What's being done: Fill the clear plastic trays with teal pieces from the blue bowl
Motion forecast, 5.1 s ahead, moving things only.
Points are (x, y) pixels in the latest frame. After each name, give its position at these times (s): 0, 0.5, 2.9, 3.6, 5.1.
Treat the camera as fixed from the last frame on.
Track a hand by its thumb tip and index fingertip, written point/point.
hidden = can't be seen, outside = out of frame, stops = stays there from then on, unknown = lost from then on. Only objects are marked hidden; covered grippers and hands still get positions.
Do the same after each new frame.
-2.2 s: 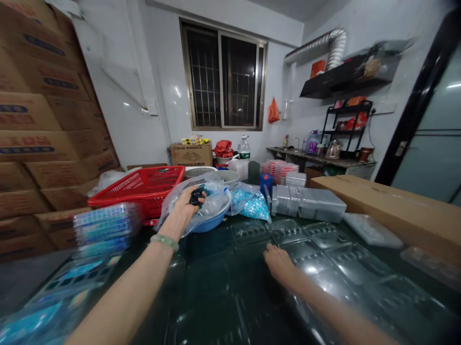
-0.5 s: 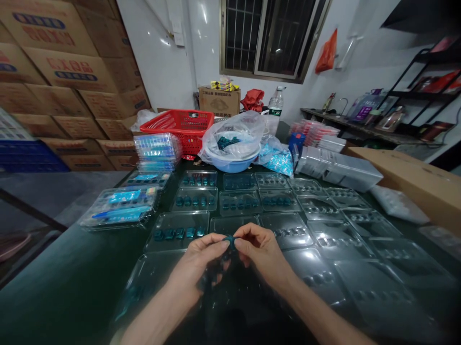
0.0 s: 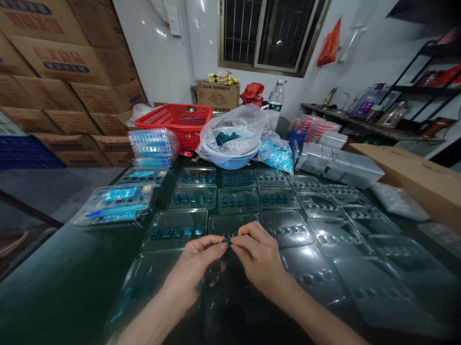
handful of teal pieces: (212, 274) (219, 284) (234, 253) (229, 271) (225, 275)
small teal piece: (228, 241) (235, 249) (290, 199) hidden hidden
left hand: (228, 240)/(228, 242) (238, 255)/(239, 243) (240, 234)/(239, 236) (235, 238)/(238, 242) (236, 243)/(238, 251)
right hand: (238, 244)/(231, 246) (243, 245)/(243, 248) (292, 195)/(294, 195) (240, 247)/(242, 248) (250, 242)/(258, 251)

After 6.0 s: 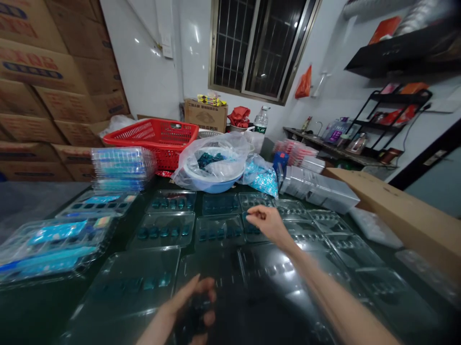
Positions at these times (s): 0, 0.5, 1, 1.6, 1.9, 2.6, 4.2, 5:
handful of teal pieces: (193, 316) (184, 315) (175, 314) (178, 334) outside outside (176, 311) outside
small teal piece: (246, 216) (245, 202) (243, 205) hidden hidden hidden hidden hidden
small teal piece: hidden hidden hidden hidden (206, 296) (204, 307) hidden hidden
right hand: (247, 219)/(247, 216) (246, 201)/(246, 198) (244, 206)/(245, 201) (202, 316)/(194, 300) (210, 303)/(211, 306) (210, 309)/(211, 311) (248, 149)/(246, 153) (218, 318)/(223, 326)

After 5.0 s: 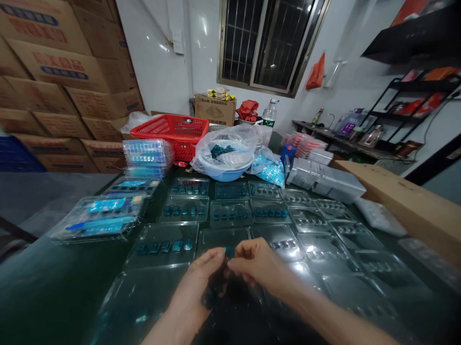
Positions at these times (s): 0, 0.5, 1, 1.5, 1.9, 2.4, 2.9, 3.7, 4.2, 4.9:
handful of teal pieces: (215, 286) (186, 268) (204, 262) (217, 283) (216, 290) (213, 301) (211, 312) (219, 272) (213, 270) (206, 268)
small teal piece: hidden hidden hidden (233, 255) (231, 269) (232, 271) (233, 268) (251, 226) (260, 188) hidden
left hand: (224, 252)/(225, 254) (199, 240)/(203, 247) (211, 240)/(212, 248) (229, 252)/(230, 257) (232, 263)/(230, 276) (231, 265)/(229, 276) (232, 267)/(231, 277) (232, 248)/(238, 253) unknown
right hand: (232, 264)/(236, 270) (245, 277)/(249, 287) (268, 114)/(270, 104) (236, 254)/(234, 274) (237, 269)/(242, 280) (240, 272)/(244, 272) (239, 267)/(242, 269) (254, 228)/(252, 227) (261, 188)/(262, 186) (255, 190)/(253, 183)

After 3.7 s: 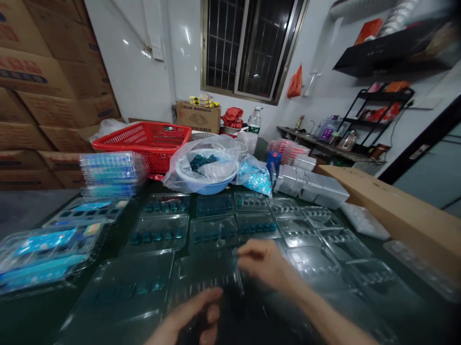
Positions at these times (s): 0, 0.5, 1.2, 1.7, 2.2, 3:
handful of teal pieces: (193, 329) (186, 327) (175, 326) outside outside outside
small teal piece: (235, 253) (247, 201) hidden hidden hidden hidden
small teal piece: hidden hidden hidden (189, 308) (195, 312) (202, 294)
right hand: (239, 257)/(237, 255) (248, 201)/(249, 198) (241, 205)/(239, 197) (202, 304)/(196, 304) (211, 304)/(201, 304) (208, 303)/(209, 293)

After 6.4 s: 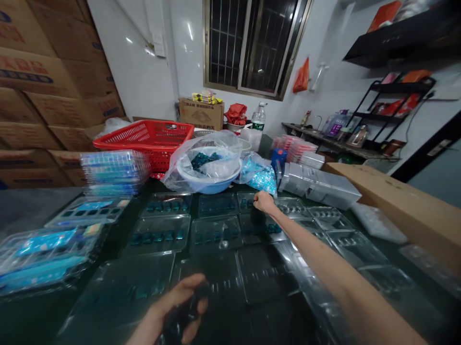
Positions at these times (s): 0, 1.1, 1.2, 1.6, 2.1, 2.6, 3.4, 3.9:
small teal piece: hidden (214, 315) (212, 316) (198, 319) (193, 320) (201, 317) (203, 308) (207, 323)
right hand: (254, 202)/(255, 199) (222, 306)/(221, 315) (219, 310)/(218, 319) (210, 317)/(211, 321) (200, 325)/(206, 317) (211, 310)/(214, 318) (212, 300)/(220, 286) (210, 318)/(218, 305)

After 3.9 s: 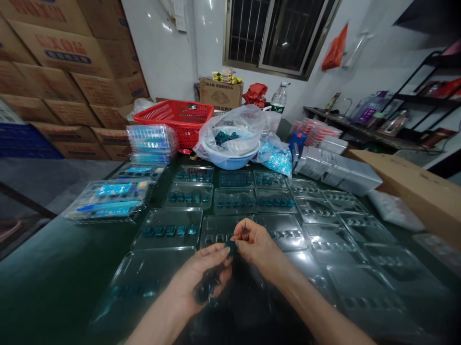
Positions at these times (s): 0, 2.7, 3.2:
handful of teal pieces: (207, 285) hidden (217, 265)
small teal piece: (231, 246) (281, 170) hidden
right hand: (234, 242)/(239, 237) (277, 168)/(278, 165) (218, 287)/(226, 267)

